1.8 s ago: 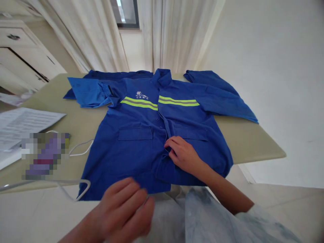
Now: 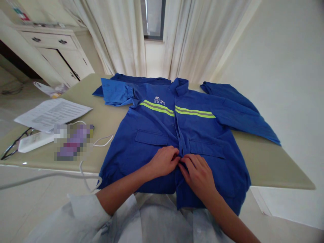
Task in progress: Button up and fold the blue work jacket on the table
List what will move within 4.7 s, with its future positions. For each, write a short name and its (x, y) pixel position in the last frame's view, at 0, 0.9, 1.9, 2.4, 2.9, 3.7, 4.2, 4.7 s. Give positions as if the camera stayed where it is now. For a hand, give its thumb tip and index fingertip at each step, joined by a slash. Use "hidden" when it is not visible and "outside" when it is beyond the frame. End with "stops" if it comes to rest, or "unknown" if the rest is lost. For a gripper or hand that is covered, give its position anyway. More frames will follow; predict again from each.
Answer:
left hand: (178, 158)/(178, 161) (178, 155)/(175, 160) (177, 153)/(181, 154) (177, 154)/(179, 154) (176, 154)/(177, 156) (176, 152)/(175, 152) (174, 155)/(177, 151) (175, 156)/(182, 154)
right hand: (182, 162)/(181, 162) (182, 158)/(180, 159) (181, 155)/(178, 155) (179, 155)/(178, 155) (179, 157)/(177, 156) (180, 159)/(177, 157) (180, 158)/(179, 157) (181, 155)/(180, 151)

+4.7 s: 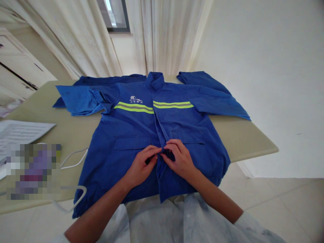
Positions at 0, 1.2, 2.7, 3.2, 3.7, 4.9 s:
blue work jacket with reflective stripes: (157, 131) (157, 129) (157, 125) stops
left hand: (157, 156)/(164, 152) (149, 115)/(143, 107) (172, 147)/(174, 131) (168, 123)/(167, 114) (167, 123)/(167, 114) (164, 119)/(166, 113)
right hand: (163, 153)/(162, 149) (171, 126)/(175, 112) (189, 94)/(192, 89) (154, 84)/(162, 64) (159, 90)/(155, 75) (149, 103)/(148, 96)

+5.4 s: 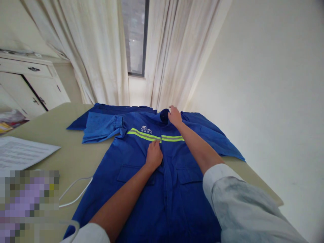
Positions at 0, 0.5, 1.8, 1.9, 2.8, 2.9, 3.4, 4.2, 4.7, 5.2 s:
blue work jacket with reflective stripes: (162, 157) (162, 160) (165, 145) (165, 147) (169, 153) (168, 154) (168, 152) (165, 149) stops
left hand: (159, 150)/(161, 143) (153, 148)/(158, 140) (161, 137)/(163, 132) (160, 140)/(162, 137) (168, 177)/(170, 175) (168, 174)/(169, 174) (167, 165)/(169, 167) (165, 167)/(166, 169) (165, 165)/(166, 165) (164, 165)/(165, 165)
right hand: (167, 116)/(165, 113) (162, 156)/(164, 146) (169, 146)/(170, 138) (171, 144)/(171, 137) (182, 169)/(184, 161) (184, 172)/(186, 160) (179, 171)/(176, 160) (169, 164)/(167, 162) stops

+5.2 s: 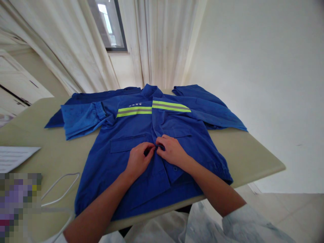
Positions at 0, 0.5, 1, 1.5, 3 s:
left hand: (153, 148)/(155, 148) (153, 149)/(155, 149) (152, 146)/(152, 145) (154, 144)/(151, 143) (153, 155)/(153, 145)
right hand: (158, 148)/(156, 148) (157, 147)/(156, 147) (155, 147)/(155, 147) (155, 146)/(154, 147) (156, 141)/(157, 137)

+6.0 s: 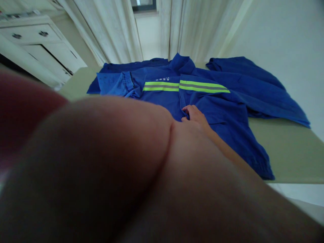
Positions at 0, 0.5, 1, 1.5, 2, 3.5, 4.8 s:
right hand: (185, 117)/(181, 110) (184, 117)/(180, 109) (184, 114)/(183, 114) (188, 114)/(188, 113) (187, 114)/(188, 114) (184, 115)/(183, 114) (184, 113)/(183, 114)

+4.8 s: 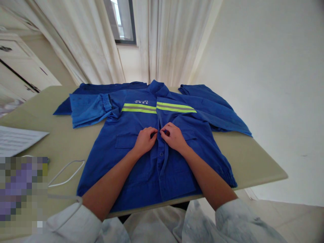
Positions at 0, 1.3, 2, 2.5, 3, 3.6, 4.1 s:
left hand: (156, 134)/(159, 134) (157, 132)/(158, 134) (157, 131)/(158, 132) (158, 128)/(158, 132) (157, 129)/(157, 130) (160, 128)/(157, 132) (160, 128)/(157, 131)

